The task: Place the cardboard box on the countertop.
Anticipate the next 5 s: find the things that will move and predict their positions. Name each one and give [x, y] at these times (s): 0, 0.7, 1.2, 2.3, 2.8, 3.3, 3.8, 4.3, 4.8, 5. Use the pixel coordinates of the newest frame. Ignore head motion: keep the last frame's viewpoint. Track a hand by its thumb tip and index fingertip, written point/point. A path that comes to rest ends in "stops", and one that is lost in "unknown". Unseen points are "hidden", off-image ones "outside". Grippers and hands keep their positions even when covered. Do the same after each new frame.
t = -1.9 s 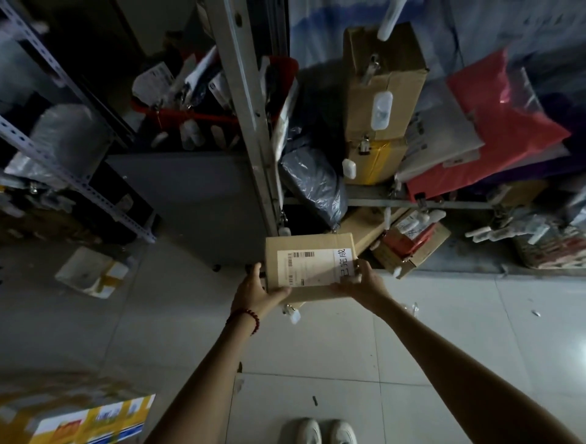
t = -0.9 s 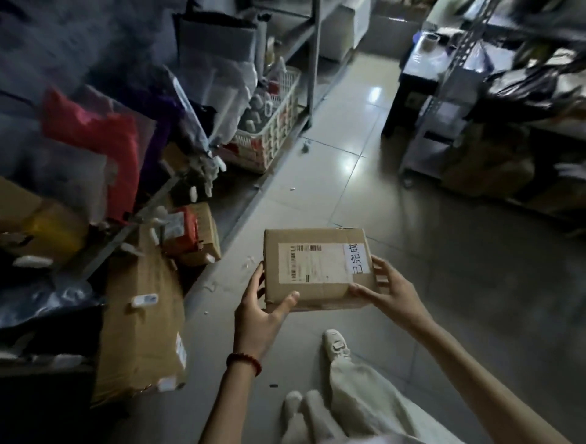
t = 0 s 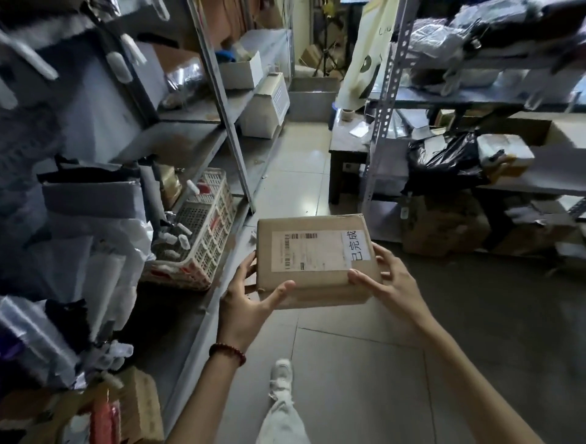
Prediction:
cardboard box with Chinese-character sticker: [316, 260] [324, 155] [302, 108] [299, 58] [311, 49] [315, 32] [306, 28] [278, 40] [258, 47] [257, 51]
left hand: [291, 284]/[259, 246] [290, 139]/[284, 123] [283, 92]/[270, 84] [285, 36]/[277, 37] [298, 27]/[293, 27] [303, 16]/[298, 13] [303, 9]/[295, 8] [282, 22]/[271, 22] [268, 30]/[261, 30] [266, 34]/[261, 35]
right hand: [350, 272]/[366, 239] [338, 145]/[360, 134] [319, 84]/[329, 80] [307, 36]/[315, 36] [318, 31]/[325, 27] [320, 13]/[327, 13] [316, 11]/[319, 8] [289, 18]/[288, 17] [273, 26]/[266, 25] [271, 29]/[263, 28]

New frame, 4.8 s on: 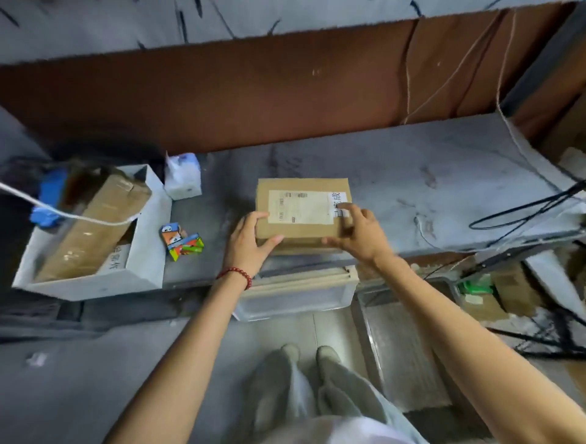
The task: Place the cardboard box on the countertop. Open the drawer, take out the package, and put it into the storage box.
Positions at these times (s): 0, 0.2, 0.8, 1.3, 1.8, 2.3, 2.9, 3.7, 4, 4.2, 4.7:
cardboard box with Chinese-character sticker: [304, 213] [298, 213] [282, 220] [281, 218] [281, 218] [281, 218] hidden hidden hidden hidden hidden
translucent plastic drawer door: [295, 301] [295, 301] [295, 301] [295, 301] [295, 301] [295, 301] [295, 301] [295, 308] [296, 331] [297, 341] [293, 315]
left hand: [280, 237]/[267, 217] [271, 237]/[262, 223] [256, 246]/[249, 222] [251, 267]/[239, 245] [260, 329]/[253, 313] [272, 340]/[268, 325] [276, 335]/[272, 318] [285, 348]/[277, 330] [280, 364]/[277, 349] [280, 373]/[279, 356] [282, 336]/[276, 326]
right hand: [322, 241]/[339, 206] [317, 237]/[328, 202] [303, 228]/[306, 212] [290, 266]/[295, 245] [306, 316]/[308, 298] [326, 331]/[328, 317] [313, 332]/[314, 315] [311, 347]/[314, 326] [314, 367]/[314, 346] [315, 373]/[316, 353] [308, 334]/[314, 320]

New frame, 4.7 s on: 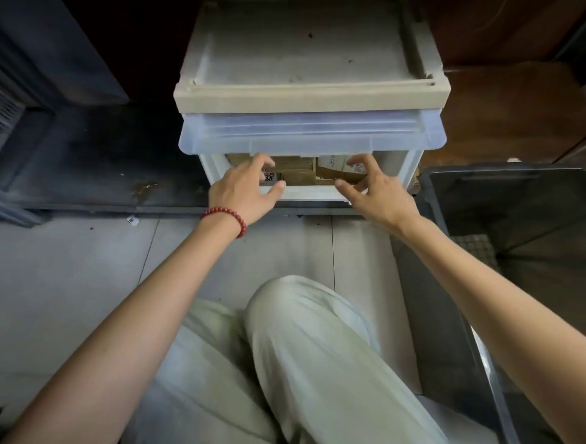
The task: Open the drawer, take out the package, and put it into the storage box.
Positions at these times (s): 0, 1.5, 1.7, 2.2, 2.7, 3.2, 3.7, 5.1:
translucent plastic drawer door: [312, 131] [311, 116] stops
thick brown parcel with white label: hidden [287, 140] [287, 140] [286, 142] [283, 158] [298, 204] [346, 207] [353, 215]
left hand: [283, 177]/[274, 164] [278, 158]/[249, 144] [284, 152]/[252, 140] [274, 145]/[258, 143] [267, 169]/[262, 170] [268, 216]/[264, 214] [289, 217]/[290, 207] [309, 210]/[286, 199]
right hand: [337, 179]/[349, 164] [303, 161]/[324, 141] [301, 158]/[318, 142] [300, 155]/[309, 147] [300, 179]/[306, 170] [329, 222]/[330, 235] [429, 232]/[444, 204] [412, 238]/[421, 221]

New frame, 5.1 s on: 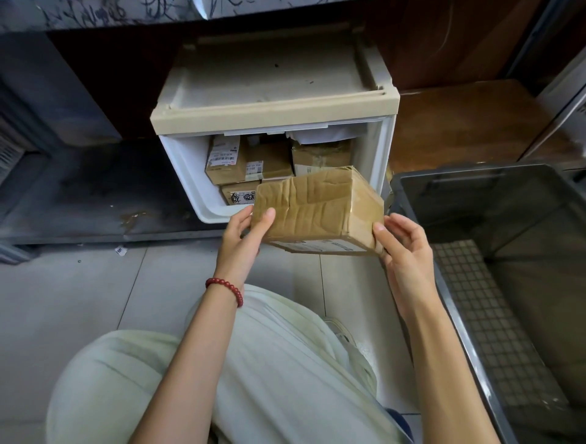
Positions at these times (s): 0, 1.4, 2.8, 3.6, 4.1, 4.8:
thick brown parcel with white label: [318, 211] [330, 229] [503, 234] [430, 245] [439, 244] [439, 244]
left hand: [273, 207]/[257, 204] [273, 201]/[274, 213] [448, 207]/[436, 181] [399, 203]/[392, 186] [345, 218]/[328, 202] [225, 205]/[207, 179]
right hand: [373, 226]/[385, 213] [404, 213]/[380, 212] [516, 240]/[543, 267] [432, 261]/[426, 268] [414, 206]/[419, 194] [276, 196]/[283, 181]

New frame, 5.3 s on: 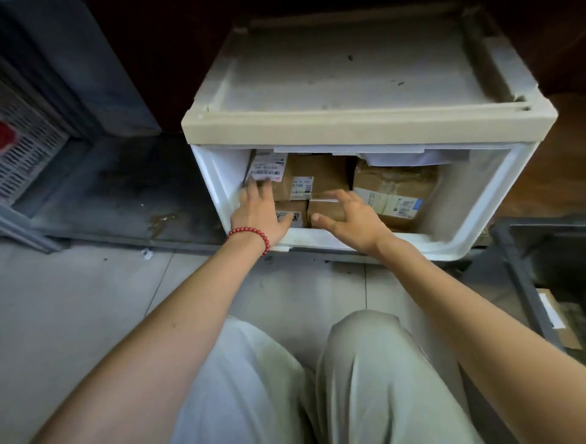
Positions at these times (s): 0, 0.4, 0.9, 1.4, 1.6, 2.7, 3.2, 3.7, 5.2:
small taped parcel with large label: [268, 172] [274, 170] [310, 212] [308, 273] [320, 273] [330, 243] [331, 246] [477, 210] outside
left hand: [290, 211]/[267, 177] [298, 183]/[262, 163] [310, 249]/[277, 206] [293, 305]/[234, 250] [266, 289]/[245, 272] [304, 293]/[264, 241] [293, 269]/[273, 253] [477, 208]/[435, 167] outside
right hand: [312, 214]/[322, 193] [332, 217]/[340, 198] [343, 231]/[361, 203] [360, 301]/[367, 259] [375, 317]/[374, 261] [403, 266]/[387, 233] [378, 280]/[392, 239] outside/[557, 218] outside

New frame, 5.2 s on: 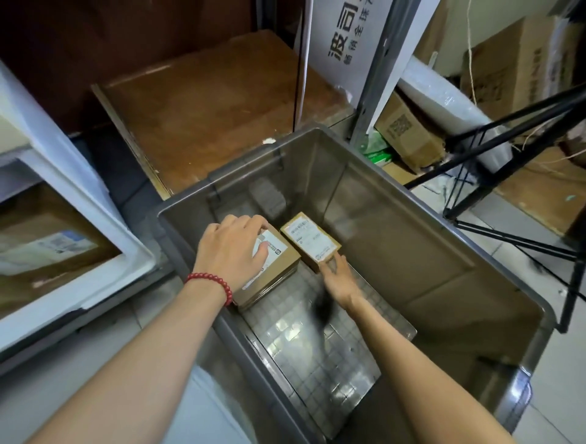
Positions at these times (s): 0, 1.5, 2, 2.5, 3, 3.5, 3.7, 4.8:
left hand: [267, 235]/[266, 220] outside outside outside outside outside outside outside
right hand: [320, 259]/[333, 248] outside outside outside outside outside outside outside

